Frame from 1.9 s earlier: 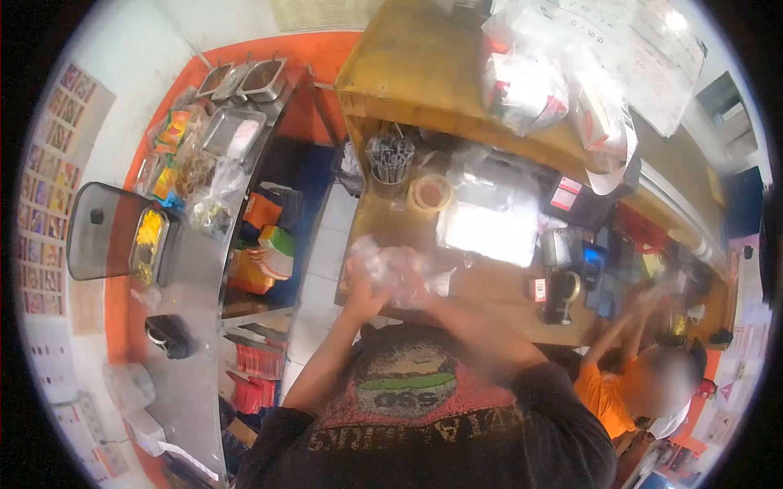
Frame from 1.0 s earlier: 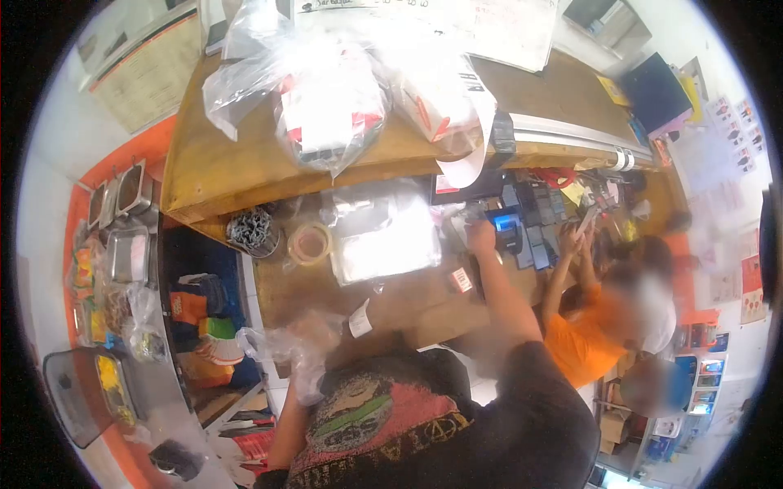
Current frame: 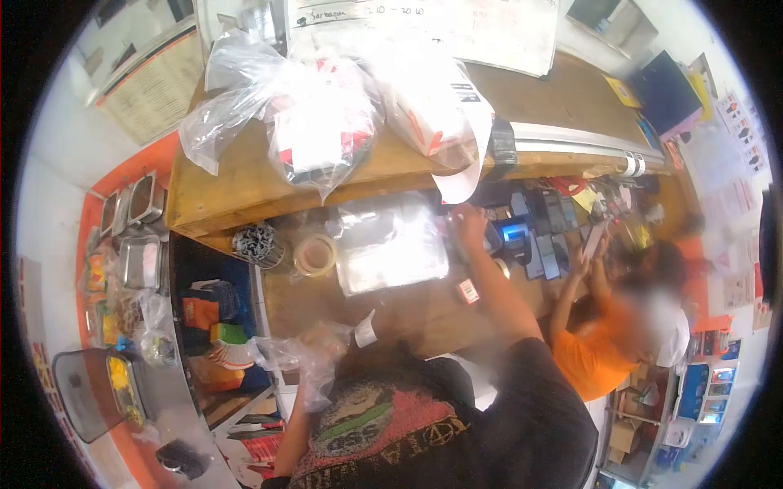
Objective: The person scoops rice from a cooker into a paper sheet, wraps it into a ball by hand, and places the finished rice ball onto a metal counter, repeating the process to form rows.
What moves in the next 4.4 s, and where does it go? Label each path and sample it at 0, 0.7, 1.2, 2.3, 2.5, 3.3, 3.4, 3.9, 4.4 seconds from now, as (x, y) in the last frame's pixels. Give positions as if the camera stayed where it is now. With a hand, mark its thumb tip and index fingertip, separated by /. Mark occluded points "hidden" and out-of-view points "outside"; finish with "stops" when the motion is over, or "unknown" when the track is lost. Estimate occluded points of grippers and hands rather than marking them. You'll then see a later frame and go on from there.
clear plastic bag of food: (311, 355) (312, 356) (312, 358) (310, 358) (304, 360) (298, 336) (297, 337) (302, 336) (302, 333)
left hand: (338, 348)/(329, 338) (337, 348)/(329, 338) (331, 357)/(324, 346) (315, 361)/(307, 348) (321, 356)/(312, 344) (321, 373)/(320, 366) (321, 371)/(323, 365) (317, 360)/(318, 352) (314, 354)/(313, 351)
right hand: (456, 220)/(453, 216) (486, 234)/(488, 231) (476, 237)/(478, 235) (316, 337)/(310, 332) (310, 349)/(304, 343) (316, 346)/(313, 337) (315, 343)/(313, 336) (320, 340)/(319, 336) (323, 349)/(318, 335)

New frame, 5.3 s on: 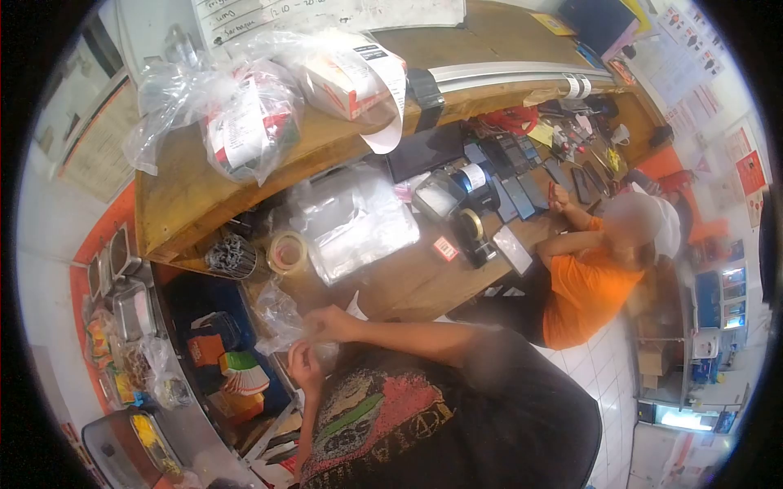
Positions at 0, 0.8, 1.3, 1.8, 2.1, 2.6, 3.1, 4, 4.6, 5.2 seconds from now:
printed order receipt: (573, 88) (573, 88) (573, 88) (573, 88) (573, 88) (569, 108) (482, 268) (501, 275) (494, 281) (456, 295)
left hand: (310, 349)/(308, 345) (309, 350)/(307, 345) (304, 350)/(306, 350) (337, 375)/(319, 372) (373, 366)/(357, 357) (463, 292)/(457, 272) (476, 275)/(473, 272) (497, 268)/(498, 267) (494, 265)/(492, 269) (449, 283)/(451, 282)
right hand: (313, 342)/(306, 324) (314, 339)/(305, 326) (311, 341)/(302, 332) (396, 264)/(394, 255) (573, 133)/(579, 125) (575, 115)/(572, 113) (501, 254)/(501, 249) (513, 280)/(512, 283) (503, 292)/(502, 293) (475, 300)/(474, 302)

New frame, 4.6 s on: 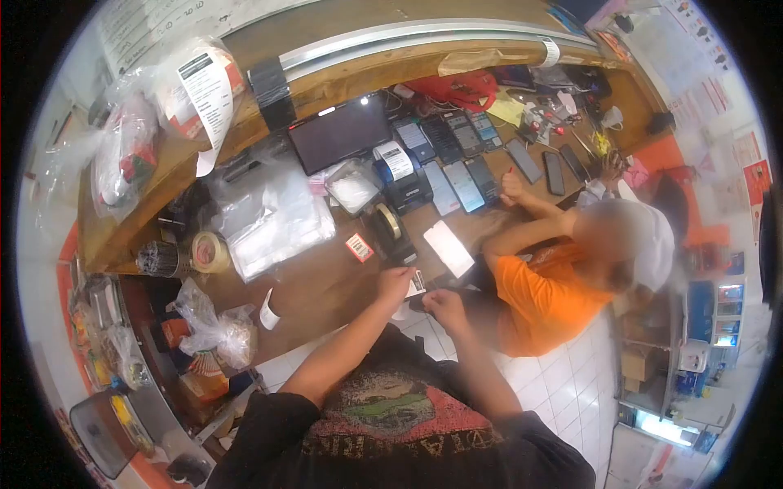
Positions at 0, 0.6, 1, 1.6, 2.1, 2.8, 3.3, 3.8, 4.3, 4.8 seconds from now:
clear plastic bag of food: (221, 334) (221, 334) (221, 334) (223, 332) (233, 327) (74, 239) (82, 204) stops
printed order receipt: (412, 287) (352, 306) (235, 358) (228, 357) (240, 358) (82, 284) (90, 245) stops
black mesh food cover: (99, 434) (99, 434) (99, 434) (99, 434) (99, 434) (99, 434) (99, 434) (99, 444) (123, 427) (138, 418)
left hand: (415, 269)/(415, 273) (344, 291)/(351, 289) (225, 353)/(228, 345) (218, 343)/(221, 342) (225, 334)/(229, 329) (74, 288)/(73, 266) (134, 332)/(133, 321) unknown
right hand: (425, 301)/(425, 301) (374, 313)/(376, 313) (260, 357)/(263, 353) (242, 352)/(250, 346) (248, 352)/(255, 341) (71, 278)/(79, 253) (203, 323)/(205, 313) (199, 374)/(198, 371) (146, 420)/(146, 412) (147, 419)/(148, 418)

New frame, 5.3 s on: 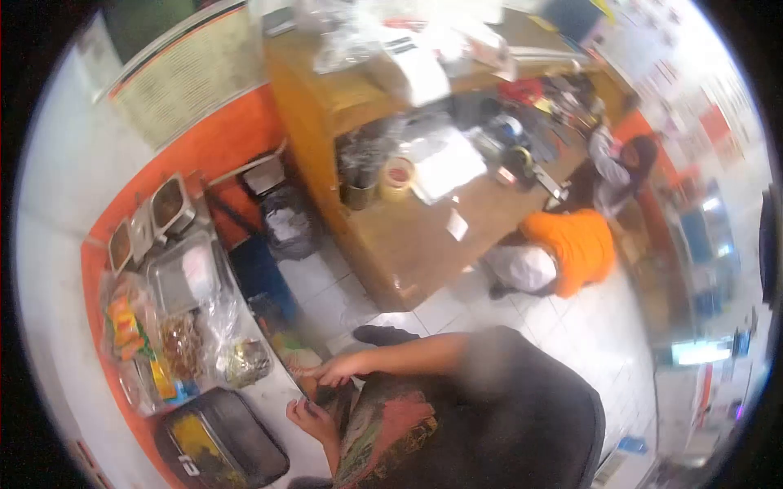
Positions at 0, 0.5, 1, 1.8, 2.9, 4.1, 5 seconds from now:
left hand: (310, 407)/(305, 400) (370, 377)/(374, 371) (477, 393)/(479, 386) (594, 405)/(588, 403) (624, 449)/(621, 445) outside outside
right hand: (322, 384)/(315, 378) (430, 375)/(422, 367) (573, 393)/(563, 383) (588, 461)/(583, 460) (606, 488)/(602, 487) outside unknown

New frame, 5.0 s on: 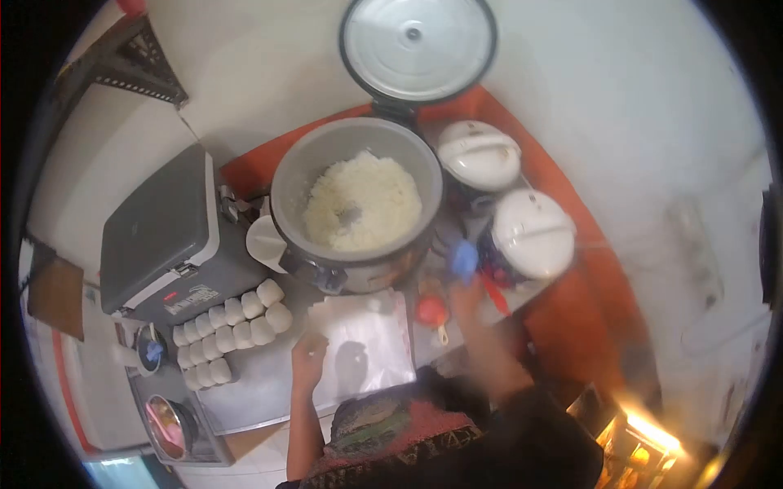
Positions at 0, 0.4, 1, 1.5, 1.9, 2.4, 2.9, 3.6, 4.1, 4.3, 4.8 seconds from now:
blue rice scoop: (464, 260) (347, 166) (343, 222) (327, 230) (318, 198) (352, 338) (350, 347) (460, 289) (459, 271) stops
portion of rice: hidden hidden hidden hidden (318, 202) (344, 343) (348, 345) stops
left hand: (322, 345)/(323, 343) (294, 265)/(278, 256) (294, 256)/(286, 258) (295, 257)/(288, 261) (304, 282)/(283, 274) (342, 376)/(322, 336) (337, 380)/(320, 339) (320, 334)/(317, 321) (306, 325)/(303, 328) (301, 319)/(299, 320) (300, 319)/(299, 319)
right hand: (460, 282)/(469, 274) (391, 173)/(380, 144) (369, 222)/(371, 223) (355, 233)/(351, 229) (337, 218)/(337, 217) (364, 353)/(356, 332) (378, 361)/(357, 345) (466, 314)/(472, 292) (397, 313)/(391, 301) (379, 321)/(371, 309) (382, 324)/(373, 313)

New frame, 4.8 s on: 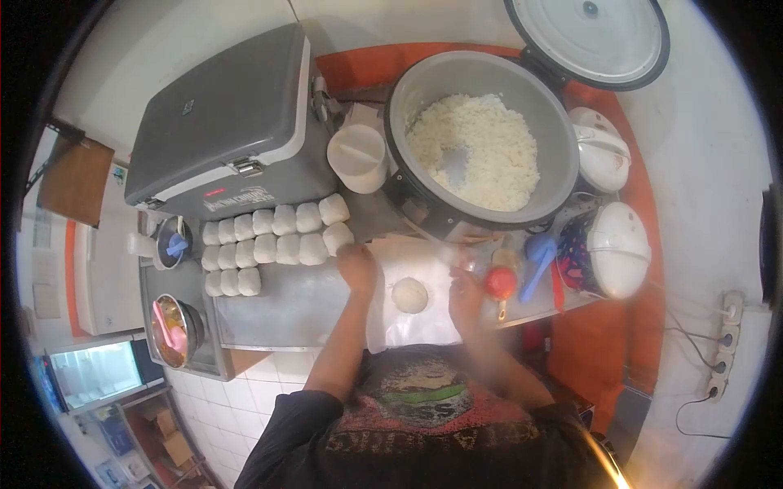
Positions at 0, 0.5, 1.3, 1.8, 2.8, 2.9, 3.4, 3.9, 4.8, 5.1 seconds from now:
white wrapping paper sheet: (412, 293) (411, 299) (405, 307) (407, 305) (413, 299) (413, 297) (408, 298) (408, 295) (396, 292) (376, 286)
left hand: (364, 250)/(363, 250) (362, 273)/(361, 270) (365, 292)/(370, 280) (391, 334)/(380, 329) (397, 307)/(397, 301) (391, 300)/(389, 296) (390, 295)/(391, 294) (382, 307)/(389, 298) (386, 310)/(387, 298) (368, 297)/(369, 285)
right hand: (457, 285)/(453, 270) (413, 265)/(411, 257) (429, 322)/(411, 296) (429, 324)/(416, 305) (427, 297)/(429, 292) (434, 290)/(434, 286) (428, 289)/(427, 284) (440, 298)/(431, 287) (385, 303)/(404, 279) (365, 290)/(381, 265)

